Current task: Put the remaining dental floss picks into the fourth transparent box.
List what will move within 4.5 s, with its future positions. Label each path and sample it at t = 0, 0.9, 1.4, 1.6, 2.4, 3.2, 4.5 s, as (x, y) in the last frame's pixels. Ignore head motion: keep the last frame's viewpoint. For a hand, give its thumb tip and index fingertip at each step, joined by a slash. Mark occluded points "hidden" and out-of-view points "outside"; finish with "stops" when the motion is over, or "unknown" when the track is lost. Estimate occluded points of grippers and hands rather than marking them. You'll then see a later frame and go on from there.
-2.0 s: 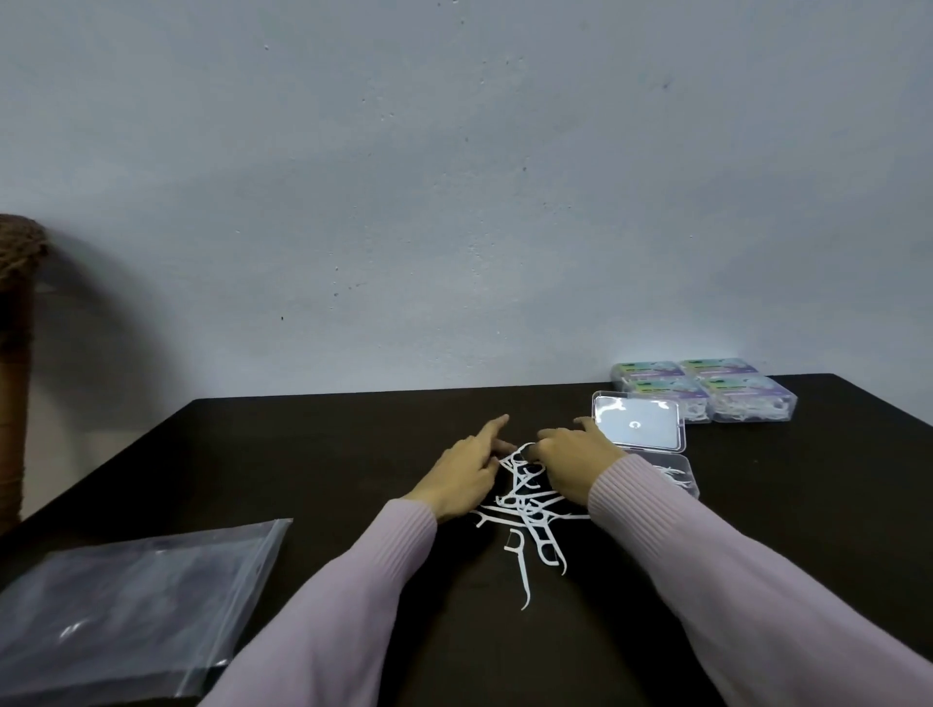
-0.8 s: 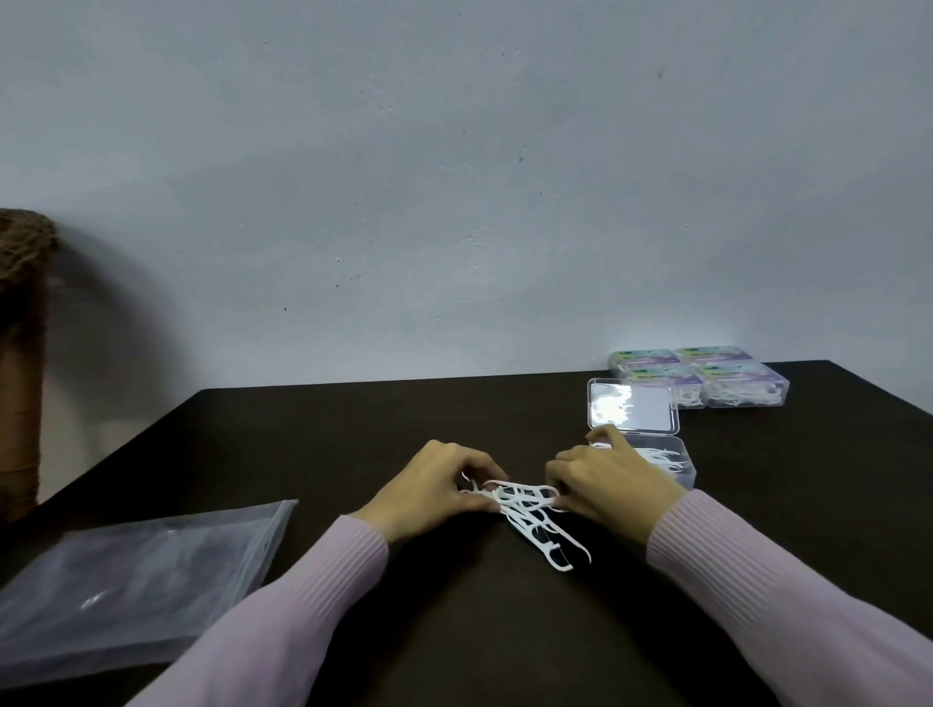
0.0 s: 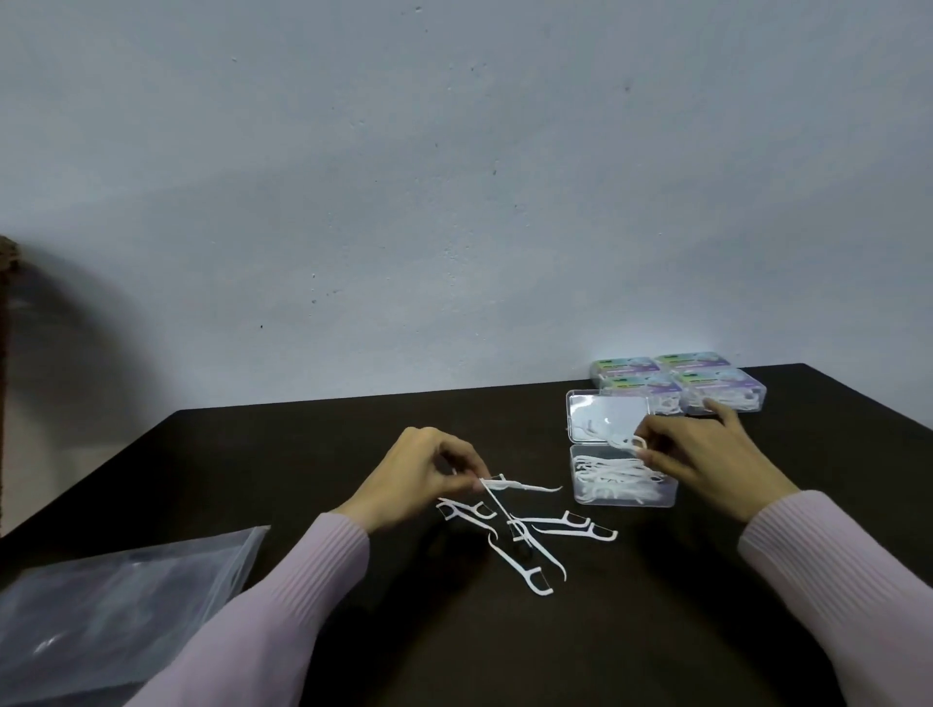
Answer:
white dental floss picks: (507, 496) (629, 417) (637, 436) (641, 440) (630, 455) (624, 479) (624, 479)
left hand: (485, 484)/(491, 478) (594, 430)/(595, 425) (618, 454)/(619, 444) (623, 458)/(619, 431) (592, 455)/(605, 437) (540, 456)/(561, 447) (468, 498)/(463, 498)
right hand: (630, 437)/(633, 439) (633, 452)/(616, 441) (664, 452)/(662, 444) (662, 451)/(665, 429) (638, 454)/(625, 453) (595, 481)/(576, 475) (572, 509)/(564, 486)

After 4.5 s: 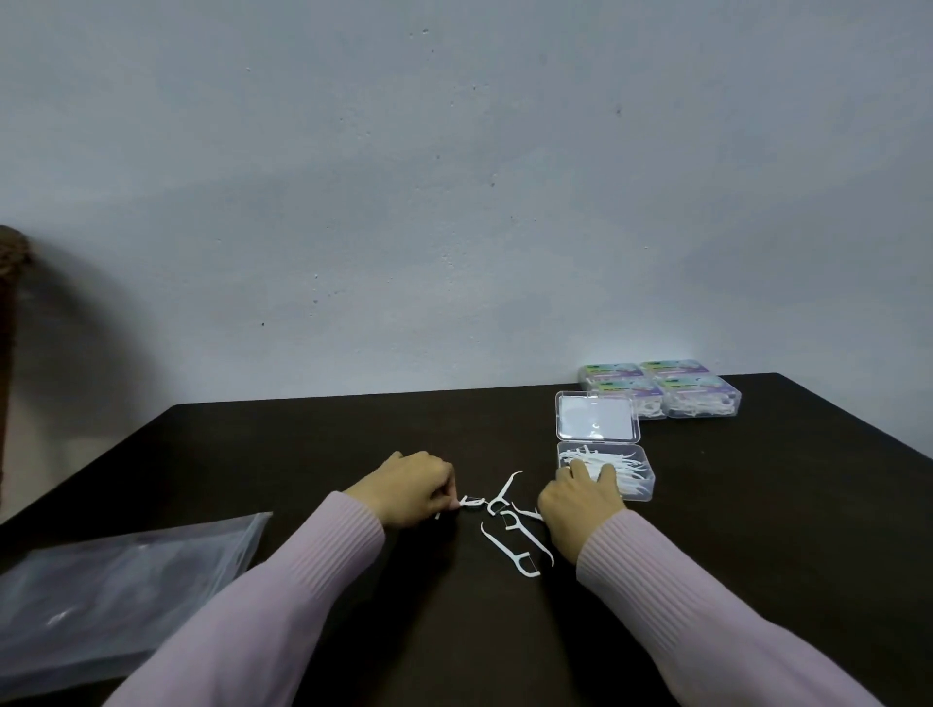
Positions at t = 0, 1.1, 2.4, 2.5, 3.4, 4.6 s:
left hand: (461, 491)/(455, 492) (509, 479)/(506, 474) (490, 461)/(488, 446) (484, 462)/(481, 447) (583, 440)/(585, 436) (550, 422)/(560, 420)
right hand: (558, 502)/(551, 481) (569, 477)/(573, 474) (608, 453)/(597, 438) (600, 463)/(587, 446) (601, 491)/(599, 492) (635, 414)/(626, 429)

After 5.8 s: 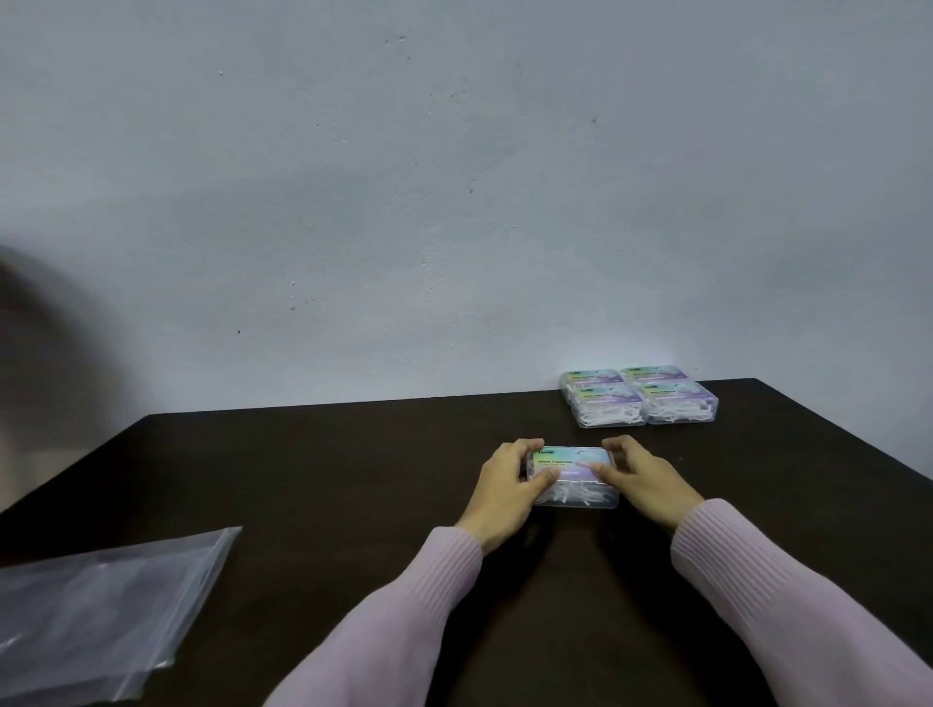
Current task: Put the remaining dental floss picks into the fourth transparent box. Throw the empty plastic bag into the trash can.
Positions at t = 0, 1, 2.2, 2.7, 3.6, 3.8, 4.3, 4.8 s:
transparent hinged floss box: (573, 477) (648, 424) (577, 429) (504, 429) (456, 450) stops
labeled floss box: (592, 379) (592, 379) (517, 378) (455, 379) (434, 393) stops
labeled floss box: (655, 376) (655, 376) (575, 369) (511, 366) (398, 408) stops
labeled floss box: (605, 404) (605, 404) (508, 405) (441, 409) stops
labeled floss box: (676, 401) (676, 401) (584, 389) (511, 387) (361, 441) stops
clear plastic zip bag: (102, 618) (102, 618) (102, 618) (102, 618) (102, 618) (155, 596) (206, 609) (165, 523)
left hand: (554, 463)/(543, 433) (638, 419)/(607, 376) (575, 402)/(577, 391) (508, 397)/(506, 379) (124, 533)/(139, 503) outside outside outside
right hand: (589, 458)/(596, 435) (672, 411)/(706, 386) (600, 386)/(606, 375) (535, 391)/(549, 373) (213, 528)/(228, 499) (144, 572)/(163, 530) (28, 573)/(48, 548) (77, 467)/(49, 452)

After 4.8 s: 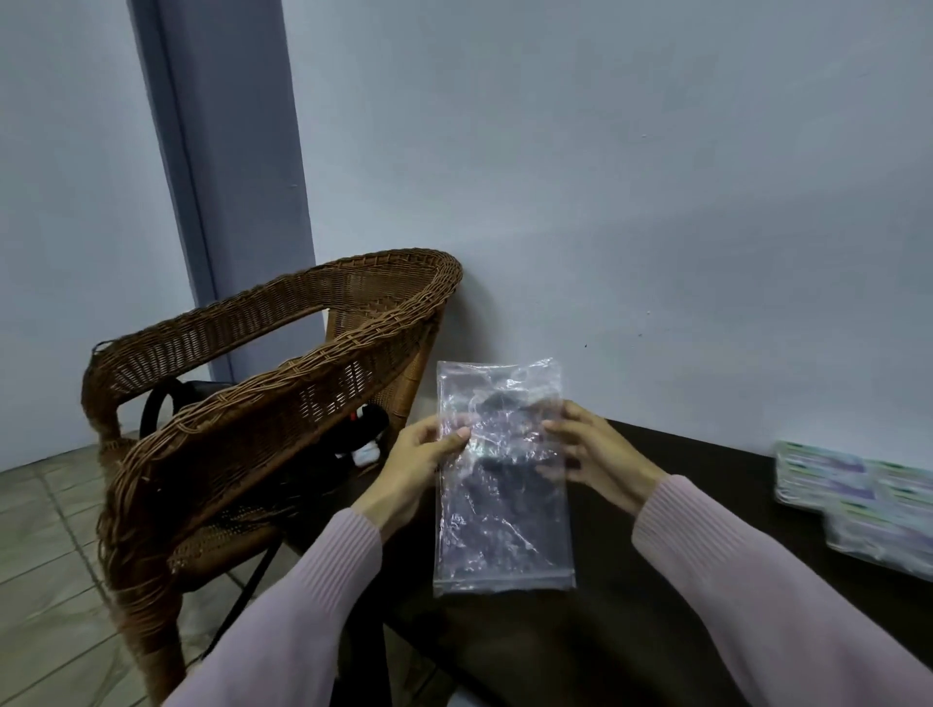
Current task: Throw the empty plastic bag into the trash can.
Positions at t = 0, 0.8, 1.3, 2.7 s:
clear plastic zip bag: (503, 478) (496, 501) (503, 489) outside
left hand: (470, 434)/(477, 425) (451, 437)/(477, 448) (484, 454)/(492, 455) outside/(186, 652)
right hand: (537, 426)/(524, 410) (531, 449)/(523, 441) (530, 458)/(523, 432) (332, 658)/(344, 552)

